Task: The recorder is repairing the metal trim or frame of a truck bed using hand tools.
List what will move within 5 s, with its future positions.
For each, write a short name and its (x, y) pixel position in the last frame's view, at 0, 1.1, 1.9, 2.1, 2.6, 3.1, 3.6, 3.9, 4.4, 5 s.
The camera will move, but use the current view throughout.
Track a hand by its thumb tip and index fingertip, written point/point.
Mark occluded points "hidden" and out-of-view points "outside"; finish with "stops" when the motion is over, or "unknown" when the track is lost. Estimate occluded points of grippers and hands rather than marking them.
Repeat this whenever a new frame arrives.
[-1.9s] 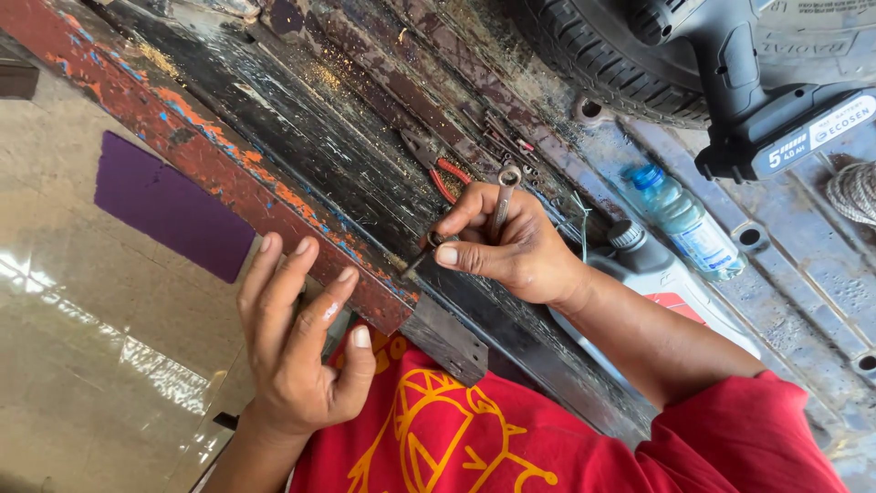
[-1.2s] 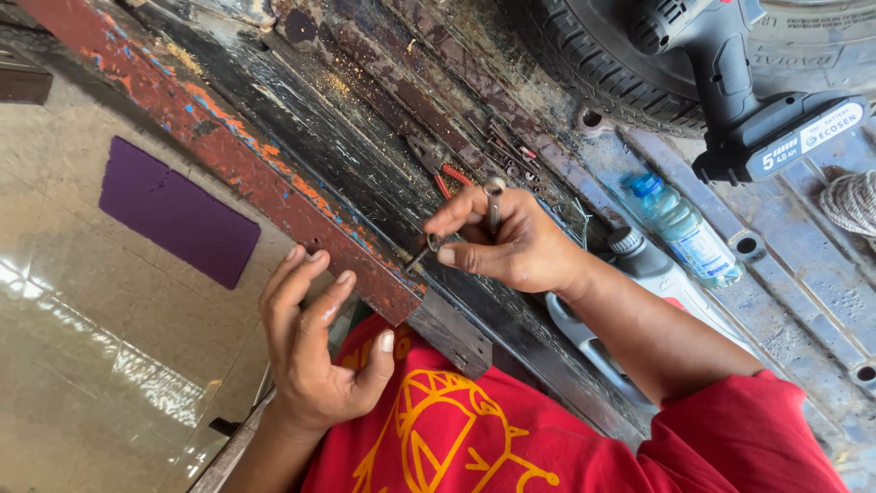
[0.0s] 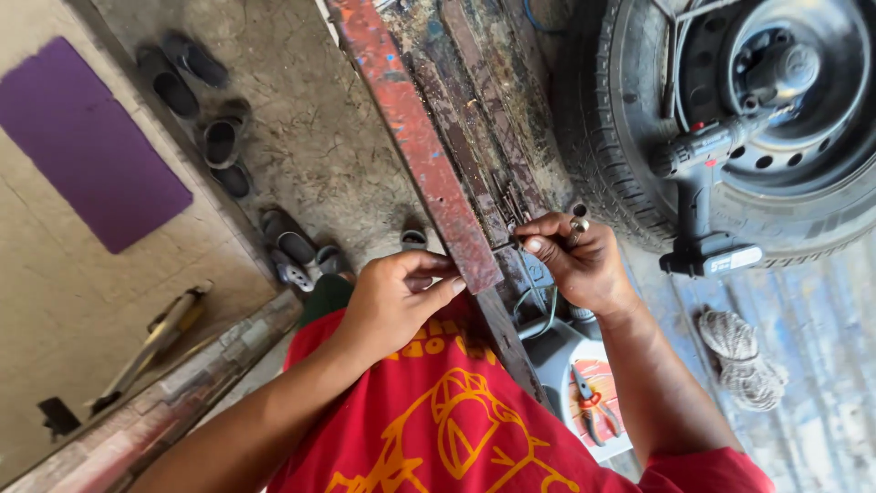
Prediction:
silver combination wrench: (578, 230) (548, 220) (564, 218) (561, 226) (559, 227) (531, 232) (532, 236) (553, 224) (529, 234) (536, 249)
long dark bolt: (504, 246) (515, 243) (521, 239) (526, 244) (511, 246) (497, 249) (494, 249) (501, 251) (491, 252) (493, 255)
left hand: (457, 283)/(454, 271) (458, 290)/(455, 271) (461, 300)/(459, 275) (461, 299)/(457, 275) (453, 302)/(451, 278) (445, 301)/(447, 282) (445, 300)/(444, 281) (440, 292)/(438, 276) stops
right hand: (529, 243)/(521, 236) (525, 225)/(536, 251) (531, 229)/(532, 236) (534, 229)/(544, 250) (527, 243)/(528, 249) (511, 236)/(512, 250) (506, 238)/(525, 260) (519, 244)/(517, 244) (504, 236)/(517, 252) (510, 246)/(514, 247)

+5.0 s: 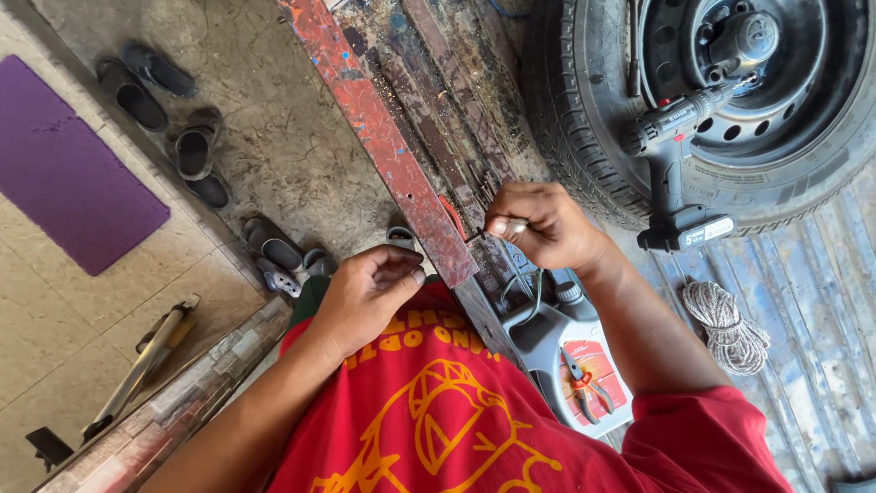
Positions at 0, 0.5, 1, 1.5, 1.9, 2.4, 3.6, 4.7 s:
silver combination wrench: (517, 227) (520, 216) (499, 237) (513, 219) (511, 228) (510, 229) (490, 246) (487, 248)
long dark bolt: (474, 237) (472, 244) (467, 248) (476, 245) (478, 243) (476, 244) (464, 251) (456, 254)
left hand: (418, 277)/(420, 266) (413, 276)/(415, 264) (450, 257)/(449, 216) (487, 195)/(481, 180) (485, 185)/(493, 166) (488, 185)/(491, 168) (488, 187)/(482, 179) (488, 190)/(480, 182)
right hand: (490, 226)/(495, 227) (492, 242)/(485, 225) (485, 236)/(500, 240) (494, 242)/(493, 228) (498, 248)/(492, 229) (495, 248)/(491, 234) (481, 253)/(488, 242) (471, 247)/(480, 246)

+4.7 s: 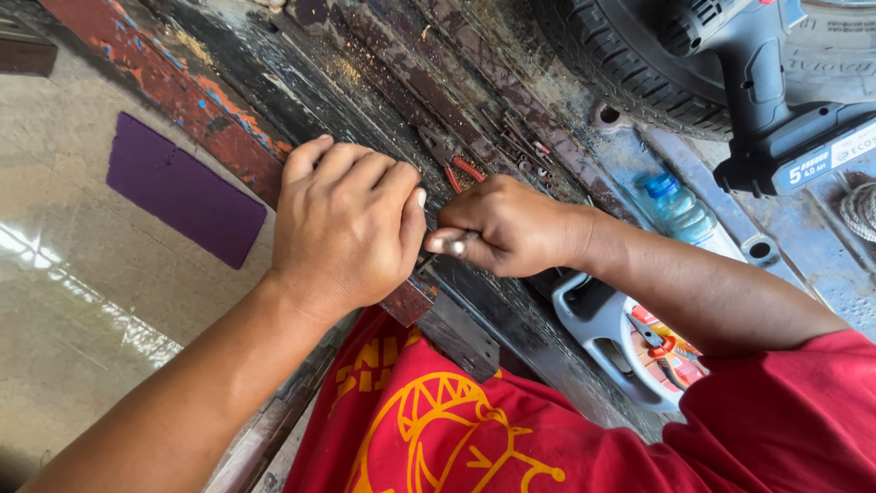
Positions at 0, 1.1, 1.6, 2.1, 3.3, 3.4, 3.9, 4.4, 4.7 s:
silver combination wrench: (463, 244) (456, 213) (445, 215) (446, 233) (429, 263) (426, 268) (449, 249) (454, 264) (440, 265)
long dark bolt: (426, 260) (415, 253) (423, 260) (429, 272) (424, 290) (425, 289) (422, 294) (433, 299) (426, 293)
left hand: (416, 192)/(407, 184) (416, 181)/(401, 185) (417, 193)/(399, 194) (434, 208)/(418, 183) (434, 204)/(412, 196) (431, 201)/(408, 197) (430, 207)/(407, 195) (411, 241)/(390, 198) (417, 250)/(393, 199)
right hand: (438, 250)/(458, 241) (429, 241)/(449, 226) (443, 248)/(426, 230) (451, 260)/(443, 246) (444, 274)/(439, 271) (442, 273)/(438, 271) (444, 287)/(446, 272) (447, 305)/(454, 263) (439, 297)/(450, 257)

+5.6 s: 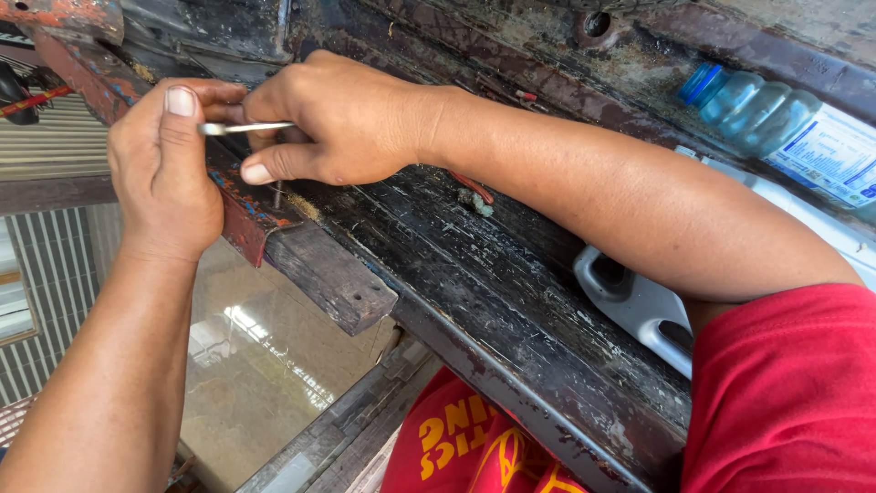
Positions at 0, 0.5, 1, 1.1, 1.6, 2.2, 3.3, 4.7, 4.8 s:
silver combination wrench: (256, 127) (262, 167) (267, 153) (240, 82) (346, 157) (378, 163) (377, 162) (383, 179) (378, 186)
long dark bolt: (278, 194) (278, 204) (279, 215) (276, 206) hidden hidden hidden hidden hidden
left hand: (176, 99)/(231, 107) (171, 100)/(233, 111) (188, 120)/(245, 125) (205, 131)/(247, 131) (321, 204)/(319, 199) (335, 195)/(329, 191) (337, 195)/(338, 195) stops
right hand: (253, 182)/(285, 155) (268, 197)/(287, 171) (261, 194)/(275, 155) (268, 119)/(265, 98) (352, 161)/(344, 150) (380, 167)/(369, 168) (382, 169)/(374, 168) (398, 197)/(369, 164) (397, 211)/(364, 169)

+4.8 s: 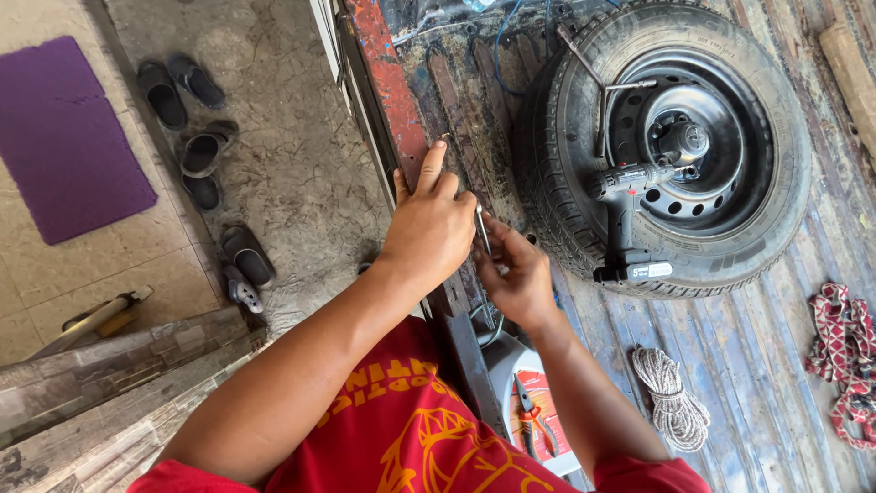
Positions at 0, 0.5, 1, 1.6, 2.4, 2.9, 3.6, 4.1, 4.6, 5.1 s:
silver combination wrench: (483, 233) (497, 234) (470, 180) (476, 229) (485, 180) (474, 215) (502, 248) (470, 192) (471, 217) (519, 180)
right hand: (478, 255)/(486, 216) (515, 266)/(512, 243) (456, 123)/(452, 126) (476, 230)/(466, 244) (463, 146)/(475, 135) (451, 162)/(443, 190) (506, 271)/(508, 254) (444, 129)/(446, 152) (462, 235)/(454, 235) (506, 181)/(493, 184)

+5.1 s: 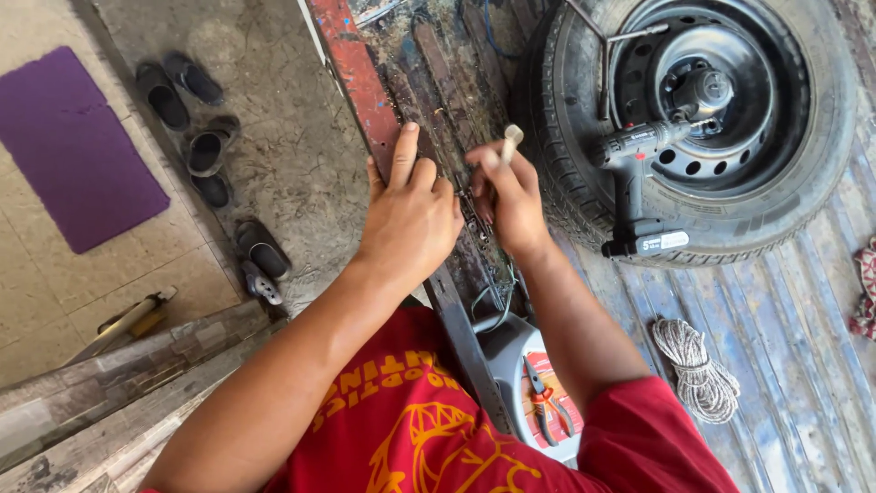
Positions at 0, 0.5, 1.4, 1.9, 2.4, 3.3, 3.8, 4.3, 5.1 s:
silver combination wrench: (505, 153) (488, 114) (449, 85) (447, 90) (480, 156) (510, 217) (518, 236) (526, 255) hidden
red-handled cutting pliers: hidden hidden hidden hidden hidden (467, 214) (467, 214) (459, 221) (502, 212)
left hand: (458, 207)/(435, 195) (450, 214)/(447, 158) (483, 148)/(483, 130) (482, 151)/(483, 135) (480, 153)/(477, 108) (449, 206)/(444, 199) (453, 200)/(445, 198) (447, 181)/(456, 189) (462, 154)/(472, 145)
right hand: (490, 157)/(477, 161) (464, 102)/(448, 137) (423, 152)/(415, 141) (419, 161)/(416, 152) (434, 143)/(417, 140) (479, 235)/(476, 229) (481, 262)/(480, 240) (420, 243)/(442, 212) (446, 258)/(464, 231)

